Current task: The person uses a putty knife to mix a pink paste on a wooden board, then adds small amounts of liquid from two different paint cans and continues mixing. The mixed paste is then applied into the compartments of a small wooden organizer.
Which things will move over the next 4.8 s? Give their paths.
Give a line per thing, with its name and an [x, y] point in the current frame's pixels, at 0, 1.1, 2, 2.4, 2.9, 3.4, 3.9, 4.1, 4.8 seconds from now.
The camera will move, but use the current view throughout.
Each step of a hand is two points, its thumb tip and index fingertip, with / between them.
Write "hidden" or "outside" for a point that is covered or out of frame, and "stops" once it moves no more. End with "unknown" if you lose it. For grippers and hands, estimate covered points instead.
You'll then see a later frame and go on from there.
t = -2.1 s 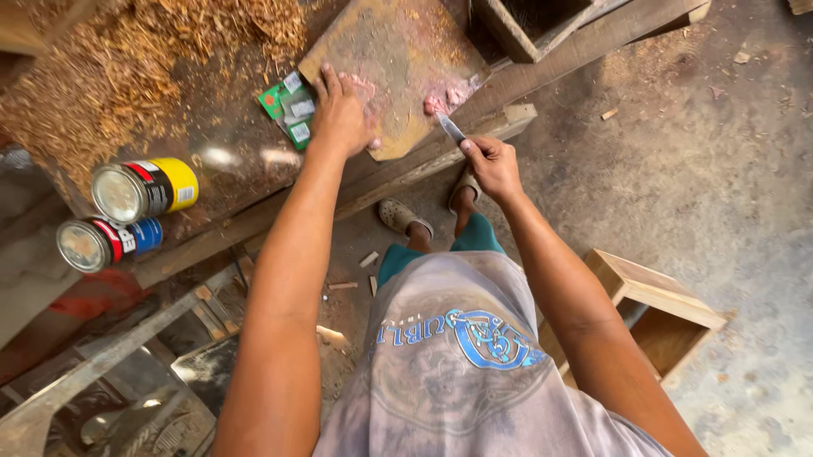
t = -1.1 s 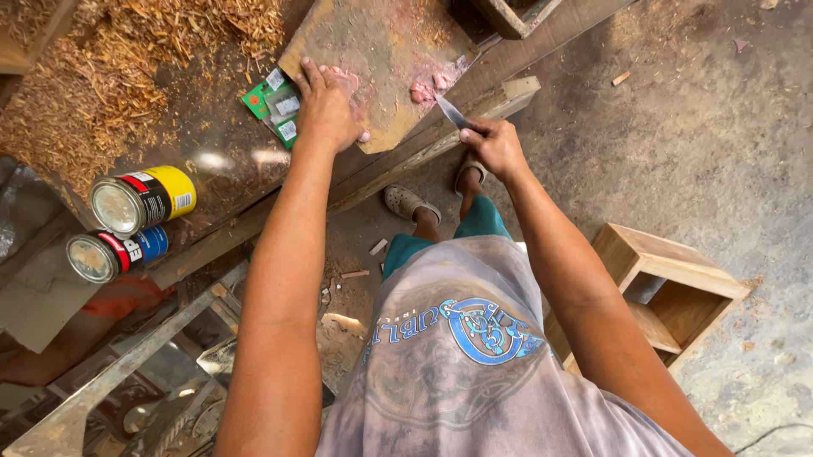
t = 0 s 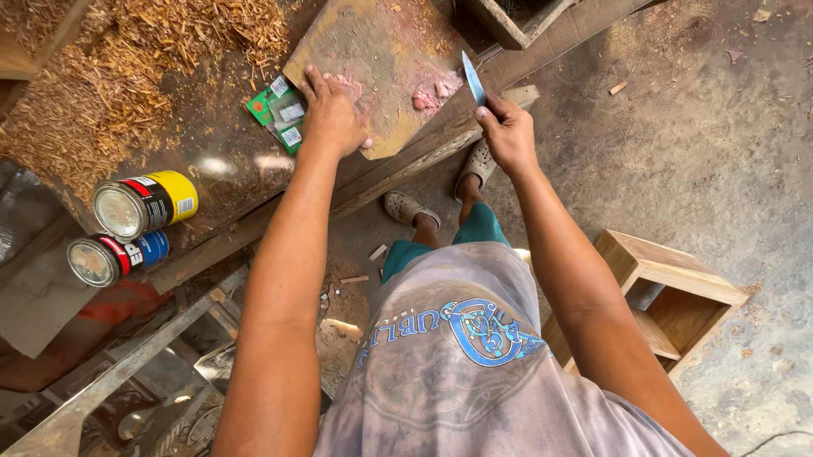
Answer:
dark-handled knife: [479, 94] [475, 135] [455, 138] [482, 171] [443, 188] [439, 186] [429, 194] [387, 200] [276, 174]
yellow and black can: [150, 204] [150, 204] [150, 204] [150, 204] [198, 188] [242, 152] [254, 144] [253, 147] [277, 149]
round metal can lid: [119, 211] [119, 211] [119, 211] [119, 211] [154, 198] [152, 172] [193, 193] [181, 202] [181, 202]
left hand: [370, 142]/[335, 80] [371, 137]/[324, 81] [362, 134]/[330, 76] [308, 144]/[263, 92] [195, 198]/[136, 173] [195, 164]/[144, 143] [181, 173]/[157, 166] [263, 174]/[186, 137] [268, 179]/[240, 144]
right hand: [479, 114]/[483, 94] [483, 151]/[477, 139] [467, 153]/[468, 130] [484, 178]/[481, 158] [453, 198]/[445, 184] [449, 203]/[443, 185] [443, 208]/[437, 186] [402, 211]/[392, 190] [289, 190]/[270, 179]

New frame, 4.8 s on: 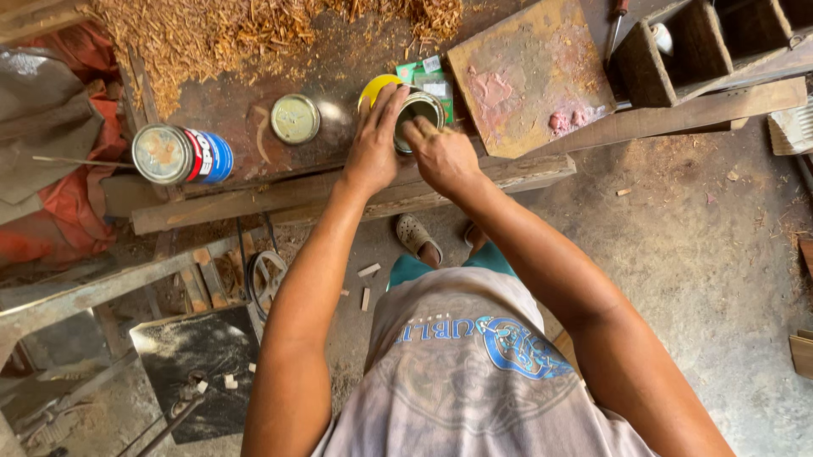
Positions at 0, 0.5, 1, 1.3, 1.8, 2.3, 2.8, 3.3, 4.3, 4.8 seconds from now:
dark-handled knife: [419, 128] [414, 119] [418, 110] [413, 122] [415, 121] [411, 133] [413, 122] [420, 128] [423, 130] [421, 138]
left hand: [386, 134]/[401, 87] [412, 157]/[400, 87] [413, 158]/[399, 84] [417, 160]/[402, 83] [413, 162]/[408, 86] [413, 166]/[410, 89] [416, 167]/[408, 92] [410, 168]/[413, 100] [411, 168]/[415, 104] [410, 157]/[417, 104]
right hand: [423, 147]/[409, 131] [429, 143]/[409, 117] [430, 140]/[415, 122] [440, 139]/[418, 133] [433, 140]/[412, 130] [439, 142]/[418, 139] [439, 145]/[416, 121] [436, 146]/[420, 127] [435, 148]/[429, 140] [433, 153]/[431, 141]

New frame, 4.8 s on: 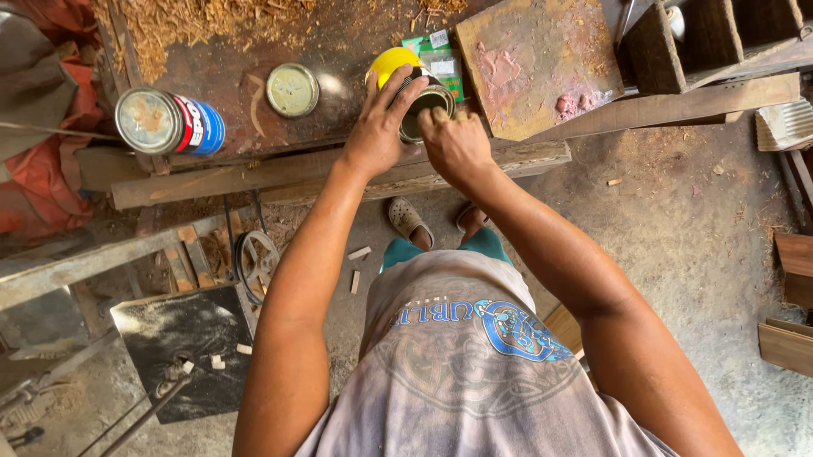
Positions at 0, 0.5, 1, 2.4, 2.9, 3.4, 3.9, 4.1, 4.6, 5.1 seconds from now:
dark-handled knife: [426, 117] [424, 112] [424, 119] [418, 111] [432, 116] [466, 125] [563, 145] [553, 145] [559, 147] [542, 152]
yellow and black can: [413, 96] [415, 91] [409, 93] [394, 86] [336, 78] stops
round metal can lid: [292, 90] [292, 90] [292, 90] [292, 90] [299, 88] [307, 73] [381, 74] [357, 64] stops
left hand: [411, 136]/[425, 79] [420, 141]/[423, 79] [427, 135]/[416, 70] [403, 126]/[352, 56] [324, 109]/[271, 50] [332, 95]/[281, 40] [398, 111]/[369, 68] [379, 134]/[352, 82] [422, 265]/[423, 257] [403, 204]/[413, 204]
right hand: [437, 134]/[435, 120] [437, 137]/[426, 121] [438, 136]/[423, 123] [438, 143]/[431, 119] [450, 129]/[442, 135] [489, 143]/[474, 132] [567, 157]/[563, 144] [553, 169]/[551, 155] [565, 167]/[561, 152] [553, 161]/[550, 152]

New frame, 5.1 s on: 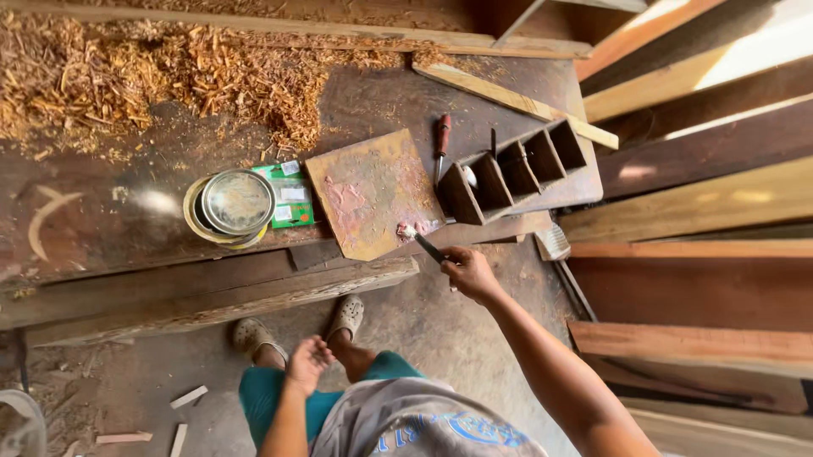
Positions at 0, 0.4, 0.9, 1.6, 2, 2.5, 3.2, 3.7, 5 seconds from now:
dark-handled knife: [433, 251] [429, 237] [428, 224] [433, 217] [416, 233] [430, 212] [424, 227] [431, 214] [432, 209]
left hand: [312, 326]/[323, 323] [288, 382]/[309, 356] [323, 347]/[310, 331] [369, 246]/[360, 183] [367, 245]/[356, 182] [366, 248]/[354, 185] [368, 242]/[359, 183] [368, 245]/[359, 183] [365, 250]/[359, 193]
right hand: [445, 258]/[439, 250] [442, 247]/[433, 235] [448, 244]/[438, 230] [450, 240]/[439, 224] [432, 245]/[423, 232] [436, 239]/[431, 227] [442, 250]/[428, 216] stops

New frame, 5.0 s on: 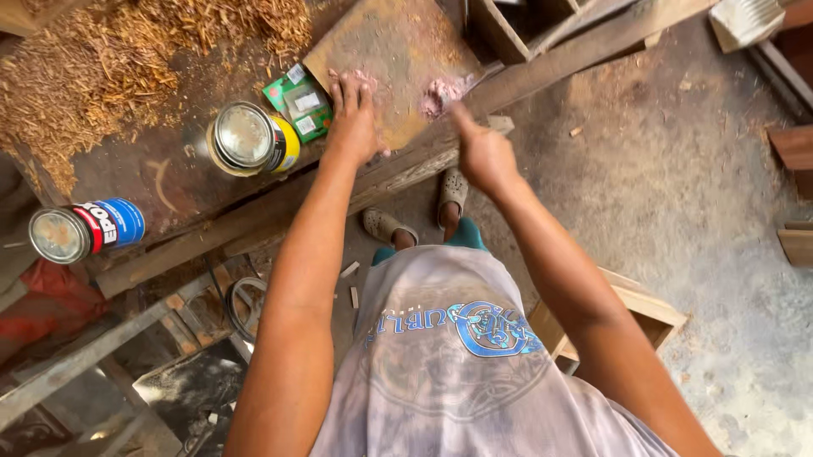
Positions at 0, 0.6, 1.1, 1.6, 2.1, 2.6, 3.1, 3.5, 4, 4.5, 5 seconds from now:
dark-handled knife: [452, 105] [447, 115] [452, 102] [488, 108] [480, 125] [486, 109] [448, 124] [454, 131] [445, 130] [455, 112] [479, 93]
right hand: [468, 156]/[452, 121] [469, 159]/[451, 119] [473, 152]/[455, 121] [499, 133]/[496, 102] [489, 139]/[486, 115] [490, 131]/[481, 108] [486, 144]/[458, 122] [463, 146]/[448, 126] [473, 146]/[447, 121] [478, 138]/[455, 117] [480, 123]/[468, 92]

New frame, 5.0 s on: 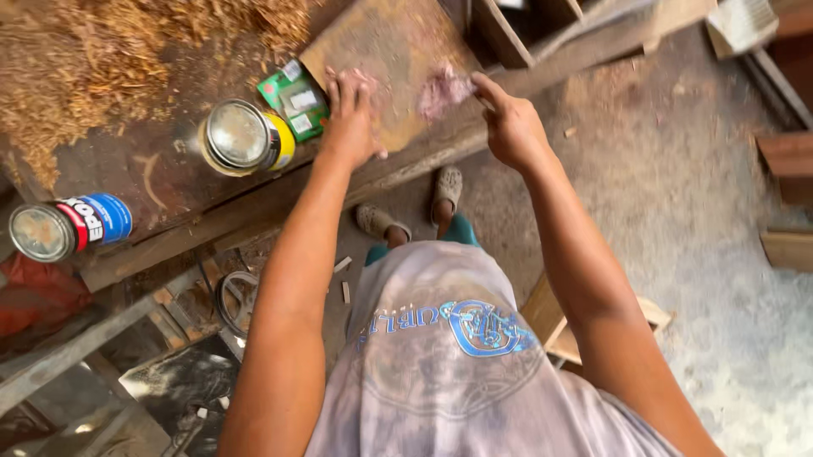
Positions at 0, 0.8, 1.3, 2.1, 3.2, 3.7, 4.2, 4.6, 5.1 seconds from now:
dark-handled knife: [480, 94] [465, 120] [446, 123] [463, 101] [478, 135] [456, 99] [482, 91] [444, 117] [454, 82]
right hand: [481, 124]/[469, 93] [483, 138]/[456, 104] [494, 148]/[455, 119] [488, 124]/[467, 102] [486, 147]/[484, 113] [483, 130]/[472, 107] [485, 125]/[464, 99] [476, 138]/[457, 118] [483, 125]/[458, 94]

